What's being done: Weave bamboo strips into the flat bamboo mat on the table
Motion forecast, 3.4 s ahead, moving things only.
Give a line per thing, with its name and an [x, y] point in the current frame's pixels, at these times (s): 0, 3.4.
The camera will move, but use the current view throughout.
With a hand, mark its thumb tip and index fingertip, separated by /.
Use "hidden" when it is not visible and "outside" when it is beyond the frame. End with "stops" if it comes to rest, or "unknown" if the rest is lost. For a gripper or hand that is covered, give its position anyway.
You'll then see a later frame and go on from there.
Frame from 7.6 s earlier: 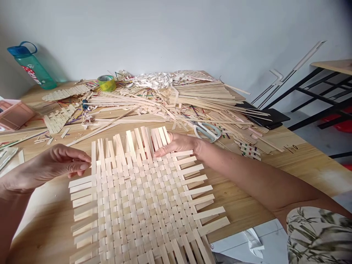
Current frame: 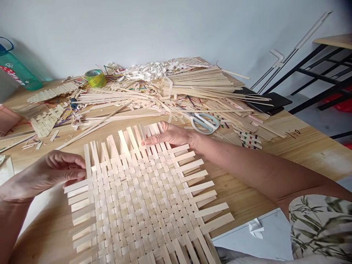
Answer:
woven bamboo mat: [139, 205] [132, 201]

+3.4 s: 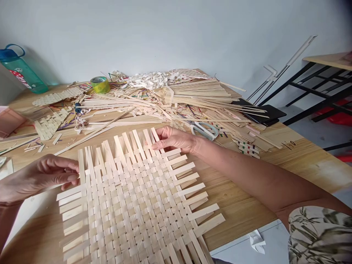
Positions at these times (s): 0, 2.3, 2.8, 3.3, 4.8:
woven bamboo mat: [134, 208] [133, 206] [132, 205] [135, 206] [139, 192]
single flat bamboo strip: [122, 166] [125, 163] [125, 162] [129, 162] [127, 150]
right hand: [153, 150]/[149, 145] [154, 154]/[147, 144] [157, 154]/[141, 135] [157, 154]/[143, 138] [153, 139]/[157, 141]

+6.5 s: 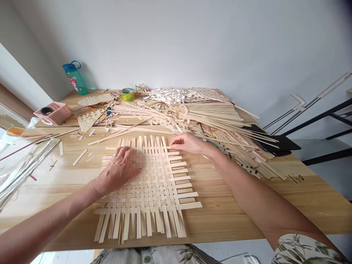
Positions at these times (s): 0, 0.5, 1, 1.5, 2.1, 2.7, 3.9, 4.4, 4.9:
left hand: [137, 166]/[137, 152] [143, 160]/[137, 148] [145, 157]/[137, 152] [145, 158]/[137, 154] [141, 159]/[140, 157] [141, 155]/[143, 156] stops
right hand: [170, 146]/[170, 147] [150, 167]/[152, 145] [149, 168]/[150, 147] [148, 169]/[152, 152] [148, 169]/[152, 152] [146, 168]/[153, 153] [146, 167]/[153, 155] [146, 166]/[152, 153] [158, 162]/[166, 154]

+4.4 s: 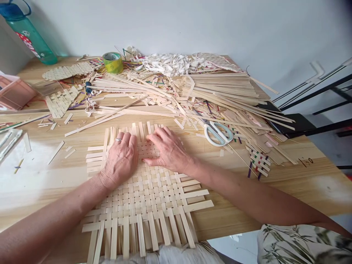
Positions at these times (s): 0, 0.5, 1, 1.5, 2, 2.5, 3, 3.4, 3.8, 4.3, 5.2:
left hand: [133, 148]/[138, 148] [134, 146]/[139, 148] [150, 146]/[155, 147] [154, 145]/[158, 147] [159, 146]/[161, 142] [156, 146]/[160, 145] [157, 147]/[163, 147] [158, 148]/[163, 147] [151, 146]/[155, 145] [150, 145]/[154, 146] [150, 143]/[155, 148]
right hand: [141, 160]/[148, 143] [155, 154]/[165, 143] [156, 152]/[166, 139] [164, 146]/[170, 138] [175, 138]/[178, 145] [176, 140]/[175, 145] [177, 142]/[180, 148] [177, 143]/[181, 149] [178, 142]/[181, 146] [170, 142]/[172, 136] [162, 148]/[161, 148]

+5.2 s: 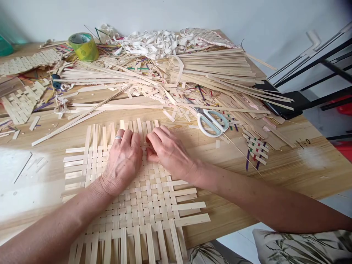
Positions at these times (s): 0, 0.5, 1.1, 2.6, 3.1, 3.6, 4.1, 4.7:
left hand: [135, 143]/[141, 148] [136, 143]/[142, 148] [135, 145]/[140, 151] [135, 145]/[141, 150] [136, 144]/[141, 151] [115, 150]/[120, 150] [120, 152]/[128, 151] [121, 152]/[131, 150]
right hand: [150, 146]/[148, 148] [150, 146]/[149, 149] [150, 146]/[149, 151] [155, 147]/[149, 150] [151, 146]/[150, 152] [148, 147]/[143, 149] [140, 151]/[134, 154] [139, 150]/[134, 153]

